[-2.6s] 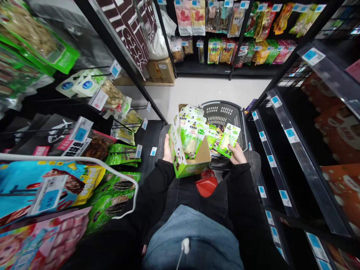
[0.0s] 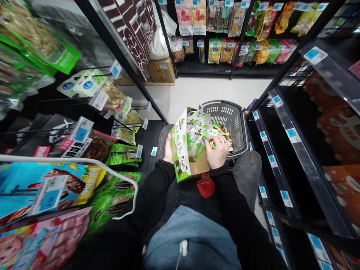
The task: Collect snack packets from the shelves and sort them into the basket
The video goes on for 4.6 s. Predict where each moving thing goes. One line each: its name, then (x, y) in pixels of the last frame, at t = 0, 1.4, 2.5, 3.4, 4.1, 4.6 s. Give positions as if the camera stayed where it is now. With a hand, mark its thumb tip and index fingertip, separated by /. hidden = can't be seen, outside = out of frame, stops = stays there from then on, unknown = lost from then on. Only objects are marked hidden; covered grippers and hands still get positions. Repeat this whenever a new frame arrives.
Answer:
green and white snack packet: (198, 141) (230, 142) (232, 138) (219, 139) hidden hidden
green and white snack packet: hidden hidden hidden (193, 136) (198, 139) (243, 130)
right hand: (205, 139)/(207, 141) (232, 141)/(231, 141) (228, 145)/(231, 141) (229, 141)/(229, 142) (206, 136)/(207, 137) (245, 131)/(245, 130)

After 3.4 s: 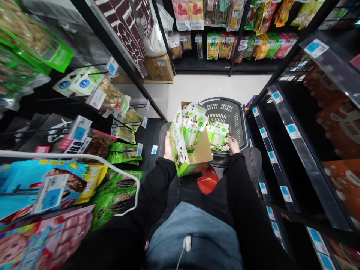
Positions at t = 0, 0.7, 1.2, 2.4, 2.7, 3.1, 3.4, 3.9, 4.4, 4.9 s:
green and white snack packet: (192, 133) (198, 137) (243, 127) (240, 138) (237, 137) (234, 134) (228, 136) (222, 138) hidden hidden
right hand: (229, 138)/(229, 140) (206, 133)/(207, 134) (245, 128)/(245, 127) (239, 138)/(240, 137) (236, 138)/(238, 135) (229, 141)/(232, 138) (227, 142)/(228, 138) (229, 140)/(230, 141) (206, 129)/(211, 122) (212, 128)/(212, 131)

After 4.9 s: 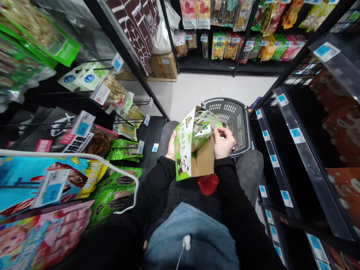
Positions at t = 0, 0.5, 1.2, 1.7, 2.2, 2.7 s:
green and white snack packet: (201, 136) (218, 135) (234, 144) (233, 142) (229, 142) (229, 146)
right hand: (215, 128)/(215, 132) (229, 130)/(227, 124) (236, 140)/(236, 139) (232, 142)/(234, 139) (231, 140)/(232, 137) (228, 145)/(231, 143)

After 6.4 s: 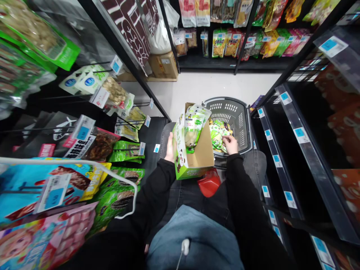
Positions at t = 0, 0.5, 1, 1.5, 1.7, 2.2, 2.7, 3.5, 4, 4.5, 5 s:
green and white snack packet: (192, 133) (204, 133) (246, 129) (236, 139) (235, 139) (232, 140) (230, 148) hidden hidden hidden hidden
green and white snack packet: hidden hidden hidden hidden hidden hidden hidden (207, 128) (207, 129) (207, 132) (246, 146)
right hand: (223, 139)/(222, 138) (202, 138)/(204, 136) (253, 131)/(253, 126) (240, 139)/(240, 140) (238, 139)/(238, 141) (232, 142)/(235, 139) (230, 145)/(231, 143) (214, 124)/(217, 117) (213, 124)/(216, 121) (218, 126)/(219, 128) (251, 136)/(245, 138)

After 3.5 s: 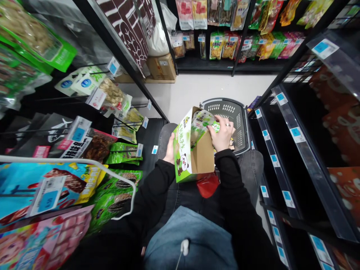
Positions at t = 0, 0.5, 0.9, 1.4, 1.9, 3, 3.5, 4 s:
green and white snack packet: (205, 129) (205, 130) (204, 133) (244, 146) hidden (229, 140) (228, 140) (222, 138)
right hand: (212, 125)/(214, 118) (211, 125)/(214, 121) (215, 126)/(216, 128) (249, 136)/(243, 139) unknown

